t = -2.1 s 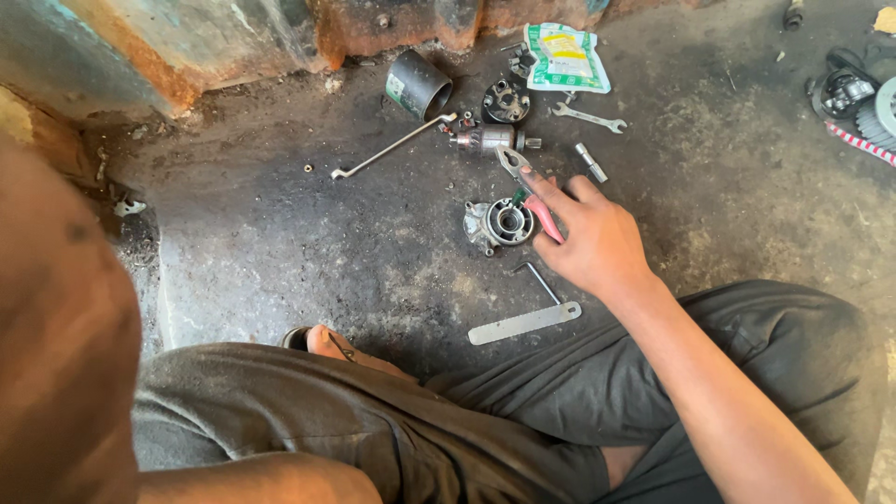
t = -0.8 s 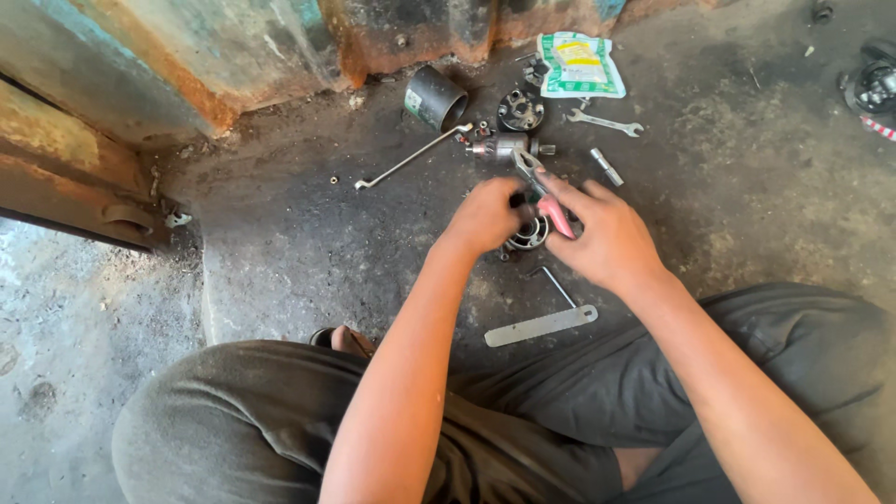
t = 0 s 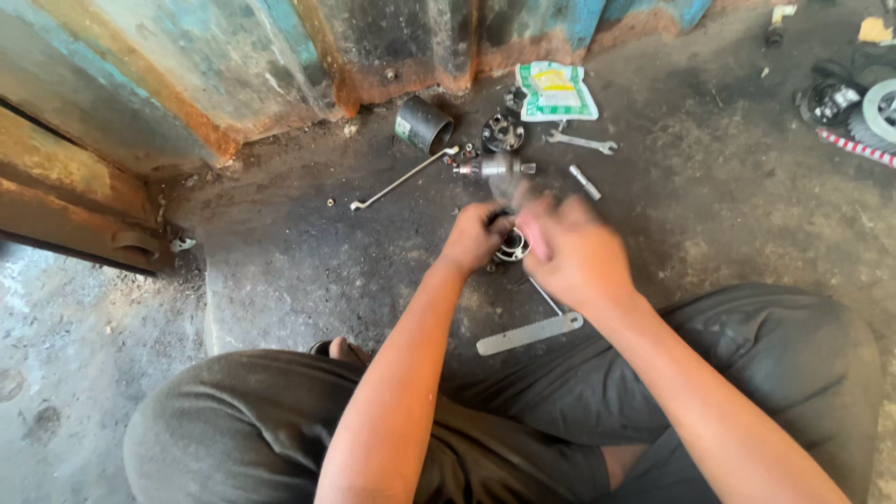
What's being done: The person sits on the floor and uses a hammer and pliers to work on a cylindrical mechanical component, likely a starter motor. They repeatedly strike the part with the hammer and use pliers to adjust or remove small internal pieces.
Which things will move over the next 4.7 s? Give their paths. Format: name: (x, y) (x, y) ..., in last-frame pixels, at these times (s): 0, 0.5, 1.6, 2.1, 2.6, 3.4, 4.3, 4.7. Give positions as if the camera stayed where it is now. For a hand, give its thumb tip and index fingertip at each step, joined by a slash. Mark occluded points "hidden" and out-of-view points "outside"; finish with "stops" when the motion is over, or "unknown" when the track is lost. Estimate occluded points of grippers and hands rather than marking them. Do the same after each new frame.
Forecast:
red-handled pliers: (522, 213) (520, 204) (540, 215) (557, 161) (655, 161) (579, 196) (535, 218) (535, 228)
right hand: (530, 242)/(520, 184) (535, 238)/(523, 169) (553, 243)/(543, 184) (571, 212)/(569, 133) (551, 211)/(563, 179) (553, 209)/(576, 129) (553, 257)/(549, 220) (543, 241)/(532, 179)

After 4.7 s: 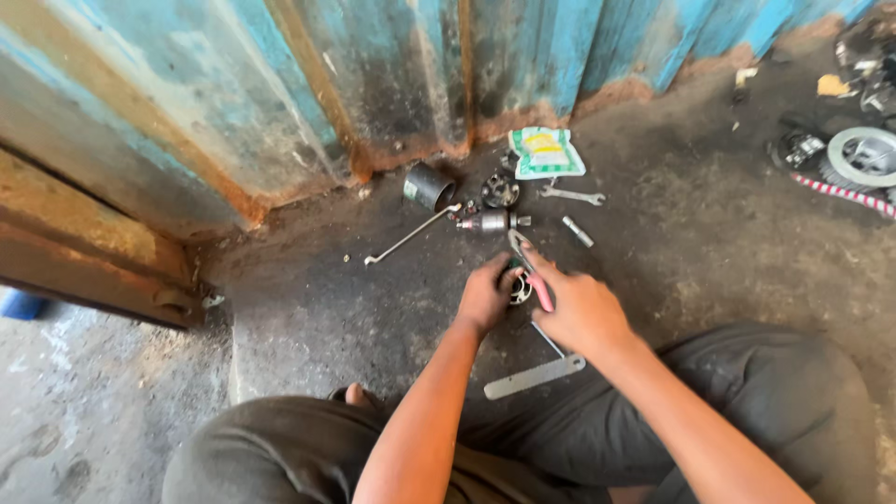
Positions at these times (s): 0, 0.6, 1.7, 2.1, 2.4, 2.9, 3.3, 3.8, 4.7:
red-handled pliers: (531, 272) (570, 187) (534, 253) (534, 260) (553, 248) (532, 262) (534, 261) (554, 228) (604, 221)
right hand: (538, 283)/(525, 229) (564, 238)/(579, 183) (552, 280)/(533, 230) (547, 282)/(545, 229) (552, 279)/(542, 244) (548, 303)/(532, 238) (541, 299)/(539, 238) (552, 258)/(553, 213) (542, 245)/(568, 191)

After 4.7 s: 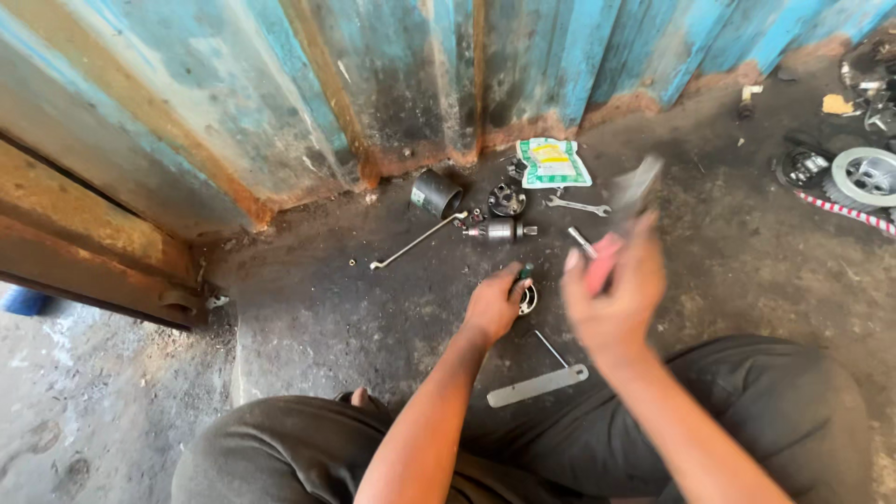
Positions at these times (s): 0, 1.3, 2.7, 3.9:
red-handled pliers: (616, 234) (545, 257) (677, 172) (561, 267)
left hand: (528, 279)/(520, 267) (524, 279)/(519, 262) (528, 279)/(516, 279) (524, 258)/(480, 178)
right hand: (554, 255)/(582, 203) (547, 297)/(549, 235) (639, 225)/(691, 156) (571, 303)/(568, 251)

